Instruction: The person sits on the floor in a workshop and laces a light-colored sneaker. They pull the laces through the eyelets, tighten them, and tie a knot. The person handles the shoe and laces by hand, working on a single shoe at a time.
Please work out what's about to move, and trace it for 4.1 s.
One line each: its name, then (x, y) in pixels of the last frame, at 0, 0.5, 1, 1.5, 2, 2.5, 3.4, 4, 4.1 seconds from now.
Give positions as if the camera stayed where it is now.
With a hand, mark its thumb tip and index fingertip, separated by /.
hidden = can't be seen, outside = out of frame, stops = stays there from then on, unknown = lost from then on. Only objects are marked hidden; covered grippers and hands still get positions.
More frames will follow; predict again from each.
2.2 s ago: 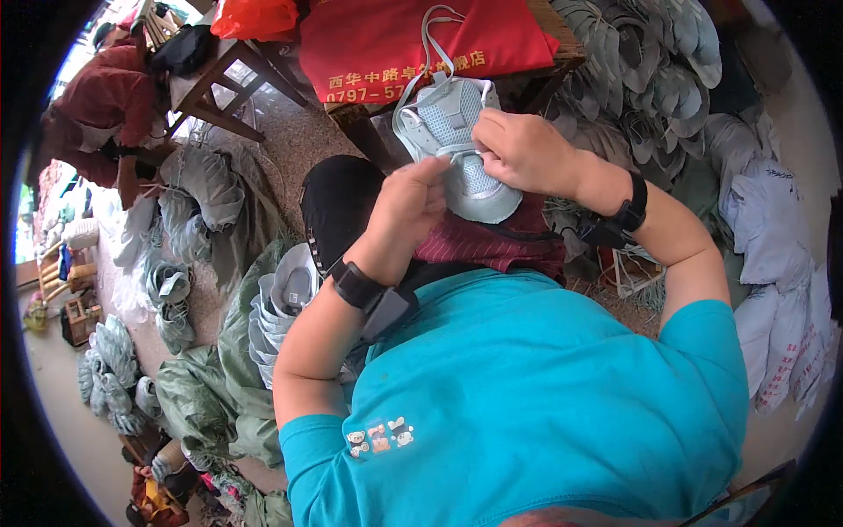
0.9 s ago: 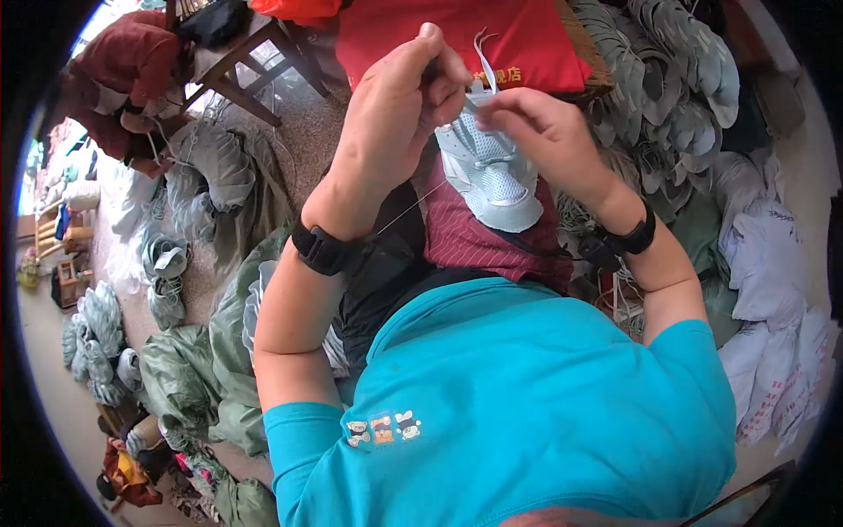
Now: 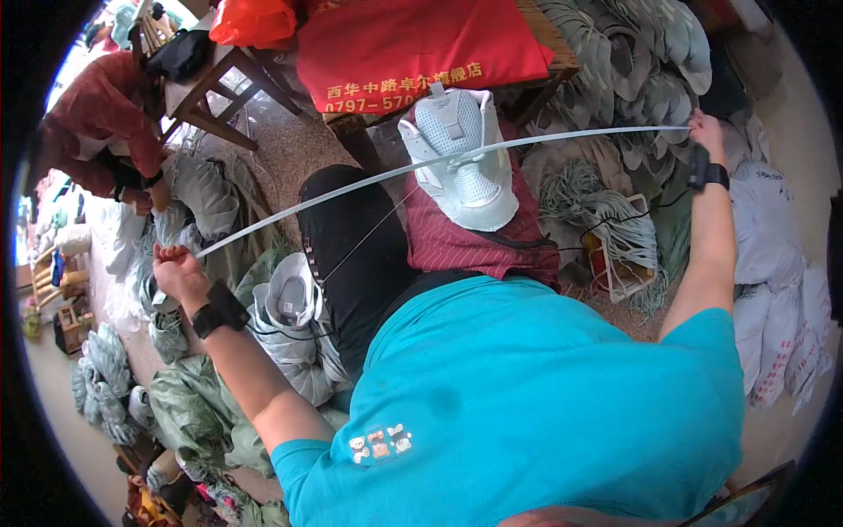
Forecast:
pale blue mesh sneaker upper: (462, 159) (462, 159) (458, 162) (459, 165) (460, 161) (457, 166) (479, 195) (455, 162) (453, 163)
pale blue flat shoelace: (458, 157) (461, 161) (463, 161) (461, 162) (461, 160) (453, 162) (468, 169) (444, 148) (441, 149)
left hand: (162, 246)/(161, 239) (407, 158)/(420, 168) (429, 178)/(438, 197) (427, 172)/(419, 173) (425, 165)/(416, 162) (422, 66)/(415, 82) (411, 133)/(406, 127) (263, 108)/(277, 107) (262, 115)/(277, 113)
right hand: (694, 110)/(692, 103) (494, 141)/(491, 140) (490, 143)/(496, 139) (492, 146)/(480, 130) (485, 141)/(489, 134) (445, 89)/(452, 118) unknown

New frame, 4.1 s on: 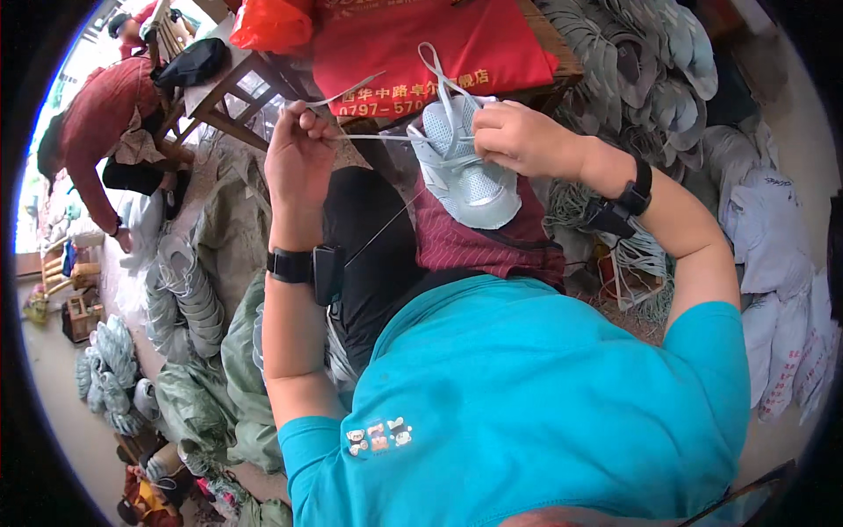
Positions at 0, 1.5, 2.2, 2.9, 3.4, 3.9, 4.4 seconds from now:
pale blue flat shoelace: (454, 148) (471, 156) (473, 159) (468, 154) (456, 156) (465, 154) (462, 153)
left hand: (288, 108)/(303, 107) (428, 160)/(433, 170) (432, 153)/(430, 137) (437, 143)/(432, 153) (372, 85)/(394, 100) (439, 152)/(434, 143) (448, 154)/(439, 144)
right hand: (490, 151)/(486, 144) (501, 137)/(502, 132) (501, 126)/(487, 116) (482, 134)/(490, 130) (464, 134)/(468, 131) (480, 135)/(477, 128) (467, 133)/(462, 123)

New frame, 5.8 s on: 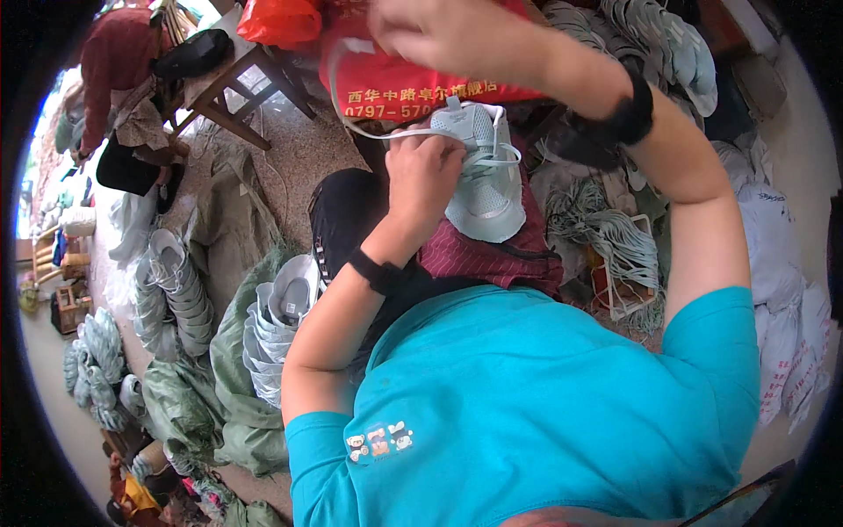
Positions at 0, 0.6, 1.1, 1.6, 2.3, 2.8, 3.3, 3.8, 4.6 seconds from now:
left hand: (457, 153)/(454, 146) (455, 156)/(446, 147) (447, 181)/(439, 172) (437, 161)/(426, 151) (324, 146)/(317, 139) (334, 168)/(333, 164) (256, 199)/(259, 197) (272, 177)/(266, 167) (435, 157)/(429, 151)
right hand: (397, 42)/(397, 37) (484, 146)/(490, 135) (630, 73)/(631, 67) (658, 70)/(660, 65) (496, 151)/(499, 151) (489, 138)/(495, 128) (579, 129)/(579, 128) (593, 141)/(589, 131) (513, 136)/(512, 129)

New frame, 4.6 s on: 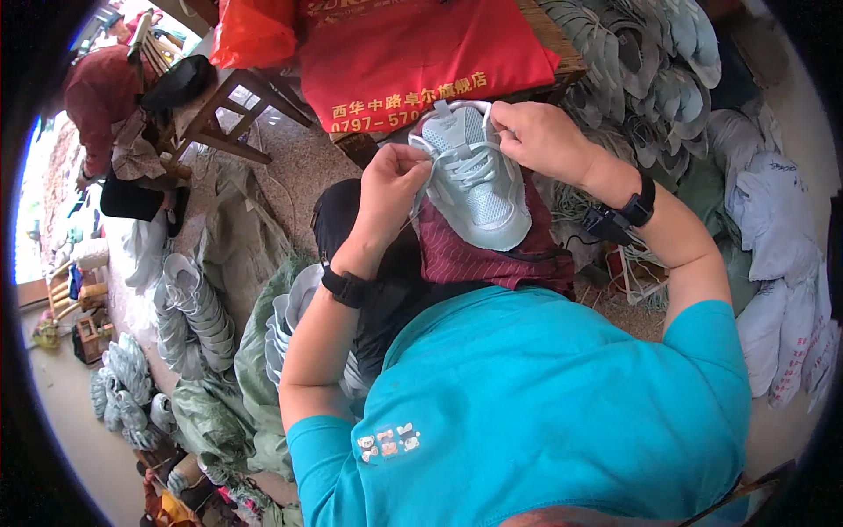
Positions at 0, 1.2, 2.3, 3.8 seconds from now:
left hand: (428, 164)/(421, 158) (428, 140)/(431, 151) (329, 137)/(347, 140) (418, 150)/(419, 138)
right hand: (505, 134)/(504, 126) (490, 132)/(495, 127) (546, 70)/(543, 65) (494, 127)/(497, 124)

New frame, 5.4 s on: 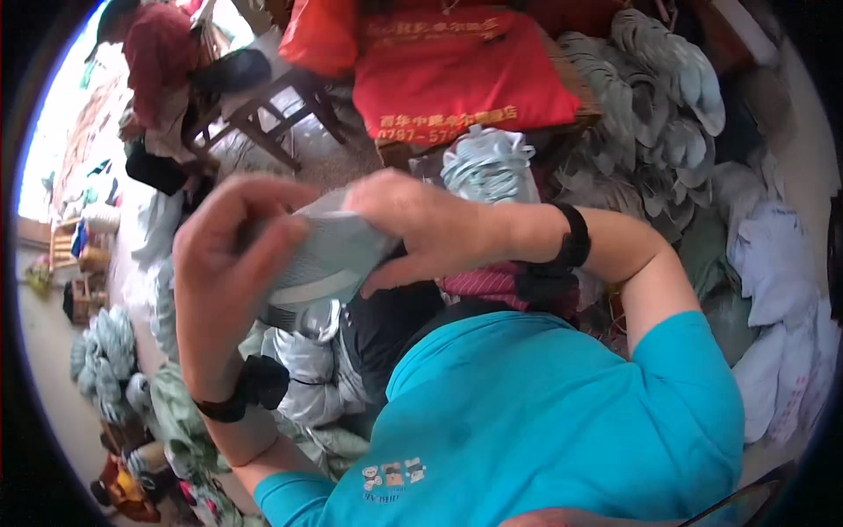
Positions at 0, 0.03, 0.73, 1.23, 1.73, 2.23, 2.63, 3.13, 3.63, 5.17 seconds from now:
pale blue mesh sneaker upper: (324, 257) (326, 252) (500, 193) (503, 204) (499, 202) (484, 196) (486, 191) (492, 191) (543, 174) (503, 186)
pale blue flat shoelace: hidden hidden hidden hidden hidden hidden hidden hidden (565, 224) (502, 202)
red cloth with yellow lettering: (457, 76) (457, 76) (457, 76) (462, 70) (465, 53) (468, 68) stops
left hand: (277, 211)/(280, 195) (287, 185)/(294, 163) (483, 142)/(455, 111) (470, 168)/(439, 121) (467, 161)/(439, 118) (466, 140)/(444, 118) (462, 142)/(444, 121) (465, 145)/(446, 125) (564, 235)/(575, 180) (490, 217)/(489, 201)
right hand: (385, 278)/(338, 211) (389, 293)/(342, 234) (543, 138)/(537, 152) (496, 115)/(492, 125) (553, 65)/(561, 63) (489, 135)/(488, 116) (561, 238)/(562, 233) (612, 264)/(612, 267) (569, 238)/(568, 229) (522, 202)/(530, 199)

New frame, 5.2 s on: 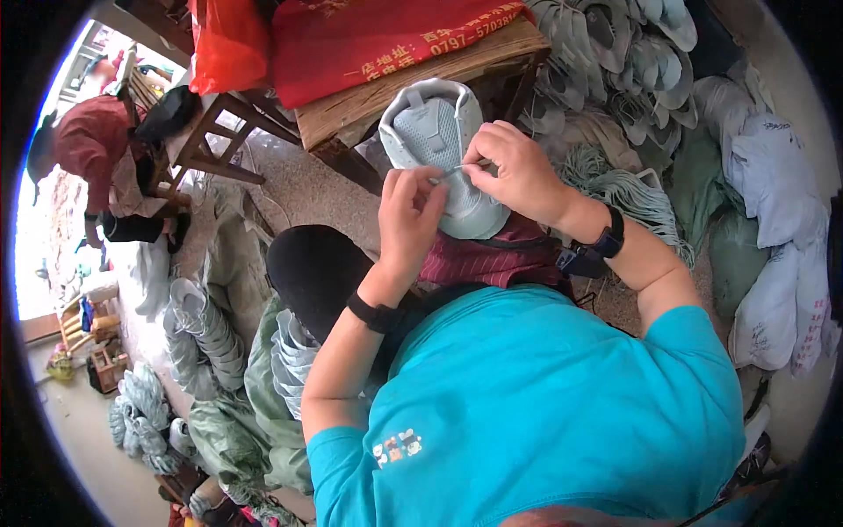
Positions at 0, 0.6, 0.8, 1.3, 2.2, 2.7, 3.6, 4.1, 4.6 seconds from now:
pale blue flat shoelace: (450, 173) (452, 175) (451, 178) (452, 177) (452, 175) (451, 175) (458, 169) (469, 166) (459, 171)
left hand: (443, 190)/(438, 174) (449, 190)/(443, 173) (449, 191)/(443, 174) (453, 187)/(443, 173) (395, 188)/(389, 180) (438, 189)/(437, 182) (318, 199)/(328, 185) (429, 189)/(428, 203) (428, 190)/(422, 196)
right hand: (472, 167)/(479, 162) (469, 173)/(473, 166) (467, 167)/(471, 163) (462, 173)/(462, 168) (461, 176)/(459, 167) (461, 172)/(461, 168) (611, 147)/(602, 141) (620, 162)/(615, 165) (496, 153)/(492, 155)

